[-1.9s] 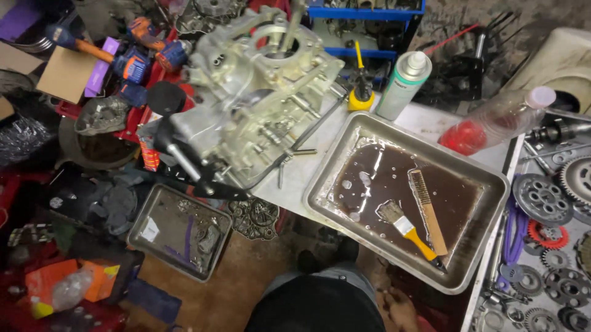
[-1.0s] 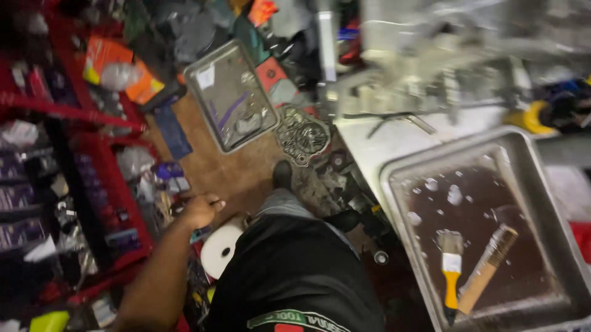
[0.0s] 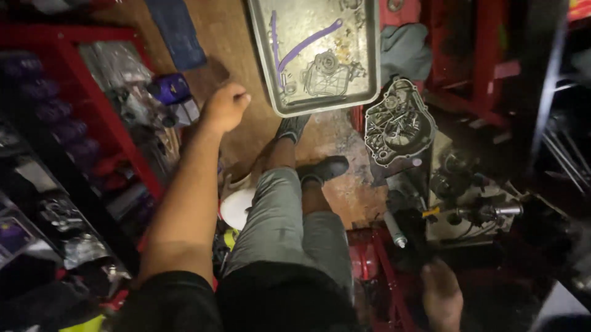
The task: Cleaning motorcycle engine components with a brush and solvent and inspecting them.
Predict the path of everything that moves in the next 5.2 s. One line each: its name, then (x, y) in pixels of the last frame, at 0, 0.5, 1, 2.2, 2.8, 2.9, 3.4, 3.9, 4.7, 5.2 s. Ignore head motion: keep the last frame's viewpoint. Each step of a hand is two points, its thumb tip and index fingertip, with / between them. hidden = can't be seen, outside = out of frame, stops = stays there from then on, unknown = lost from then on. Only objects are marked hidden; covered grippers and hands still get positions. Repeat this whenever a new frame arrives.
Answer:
curved purple chain guide: (306, 42) (306, 42) (306, 42) (299, 28) (299, 21) (295, 7) (301, 14) (311, 25) stops
small round metal cover: (326, 63) (326, 63) (326, 63) (326, 63) (326, 63) (326, 63) (326, 63) (321, 65) (299, 26) (299, 26)
ribbed metal valve cover: (328, 81) (328, 81) (328, 81) (328, 81) (328, 81) (328, 81) (328, 81) (328, 81) (319, 81) outside
left hand: (249, 97)/(246, 97) (284, 66)/(283, 57) (284, 66)/(284, 60) (272, 51)/(275, 13) (280, 27)/(281, 14) (275, 20)/(276, 2) (290, 33)/(290, 17) (317, 80)/(328, 59) (310, 76)/(314, 66) (270, 1)/outside
right hand: (426, 270)/(435, 263) (349, 163)/(354, 152) (334, 155)/(344, 141) stops

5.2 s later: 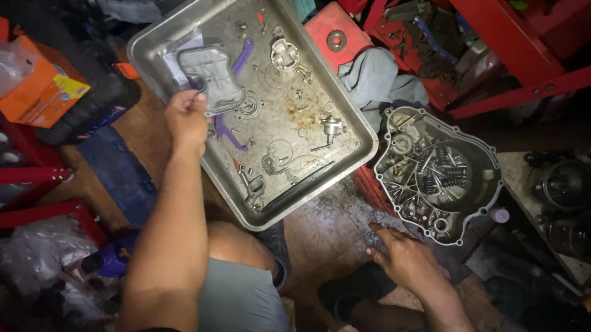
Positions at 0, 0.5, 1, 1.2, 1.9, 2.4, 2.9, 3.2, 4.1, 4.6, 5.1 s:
metal timing chain: (282, 167) (282, 167) (288, 167) (282, 162) (236, 142) (236, 142) (236, 142) (236, 142) (236, 142) (236, 142) (250, 155)
metal chain tensioner: (331, 127) (331, 127) (331, 127) (331, 127) (331, 132) (264, 139) stops
left hand: (204, 96)/(201, 93) (266, 132)/(272, 118) (274, 175)/(276, 162) (268, 169)/(260, 159) (324, 146)/(332, 124) (318, 135)/(324, 130) (327, 136)/(331, 134) (314, 147)/(330, 143) (345, 155)/(333, 144) (230, 128)/(234, 132) (244, 155)/(239, 154)
right hand: (370, 252)/(372, 226) (367, 252)/(369, 226) (368, 252)/(370, 225) (369, 254)/(371, 227) (369, 254)/(372, 227) (370, 252)/(372, 225) (368, 252)/(370, 227) (368, 251)/(367, 223) (367, 248)/(365, 222) (365, 248)/(364, 221) (358, 245)/(360, 221)

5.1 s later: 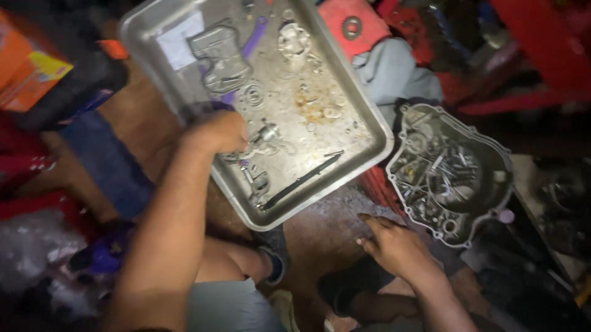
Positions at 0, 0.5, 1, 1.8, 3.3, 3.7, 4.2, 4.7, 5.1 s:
metal timing chain: (254, 150) (257, 154) (257, 154) (257, 154) (257, 154) (257, 154) (253, 153) (225, 112) (220, 104)
left hand: (245, 149)/(239, 147) (263, 147)/(266, 147) (250, 137)/(240, 128) (288, 148)/(293, 145) (253, 115)/(248, 123) (256, 131)/(255, 134) (238, 158)/(235, 156) (202, 80)/(201, 81) (250, 143)/(253, 131)

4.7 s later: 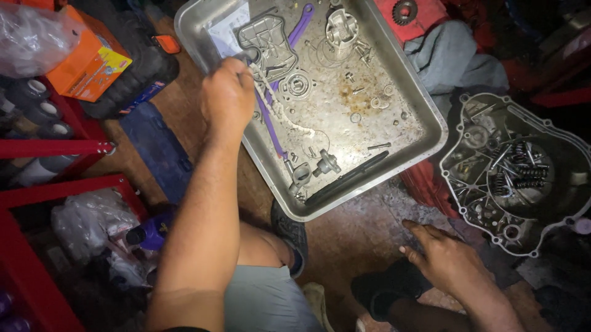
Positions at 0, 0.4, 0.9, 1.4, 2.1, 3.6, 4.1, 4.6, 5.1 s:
metal timing chain: (272, 103) (267, 97) (277, 108) (242, 75) stops
left hand: (250, 72)/(249, 73) (291, 137)/(295, 125) (275, 117)/(275, 121) (286, 129)/(282, 133) (285, 166)/(278, 142) (313, 113)/(331, 122) (314, 115)/(329, 122) (315, 116)/(323, 123) (316, 115)/(322, 123)

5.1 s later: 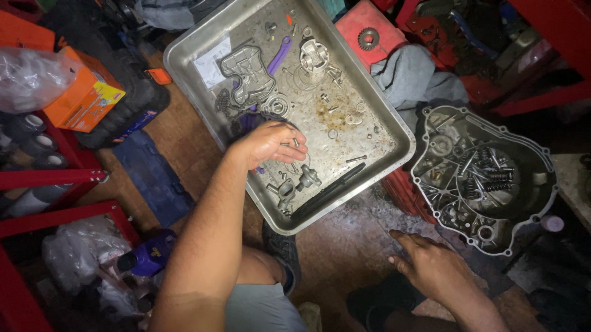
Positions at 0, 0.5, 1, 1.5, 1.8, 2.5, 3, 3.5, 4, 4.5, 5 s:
silver piston: (314, 56) (314, 56) (314, 56) (314, 56) (314, 56) (314, 56) (317, 56) (307, 119) (245, 28) stops
left hand: (298, 135)/(304, 142) (295, 146)/(301, 145) (304, 132)/(304, 134) (311, 128)/(311, 130) (328, 103)/(323, 93) (327, 105)/(336, 98) (324, 77)/(313, 38) (304, 137)/(315, 112) (246, 42)/(242, 9) (271, 56)/(279, 54) (281, 84)/(281, 84)
right hand: (393, 261)/(392, 232) (393, 262)/(392, 234) (393, 257)/(393, 229) (391, 255)/(391, 227) (389, 253)/(391, 225) (389, 252)/(390, 224) (392, 253)/(393, 224) (393, 254)/(394, 224) (390, 258)/(393, 226) (388, 250)/(390, 225) (380, 249)/(388, 233)

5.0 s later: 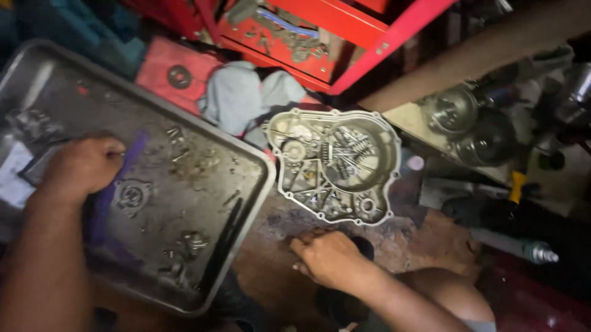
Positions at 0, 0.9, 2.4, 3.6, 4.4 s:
left hand: (119, 157)/(123, 155) (349, 144)/(352, 139) (367, 186)/(373, 184) (363, 205)/(365, 206) (371, 209)/(368, 209)
right hand: (297, 267)/(297, 247) (295, 271)/(298, 275) (292, 275)/(287, 255) (294, 276)/(292, 272) (296, 272)/(293, 269)

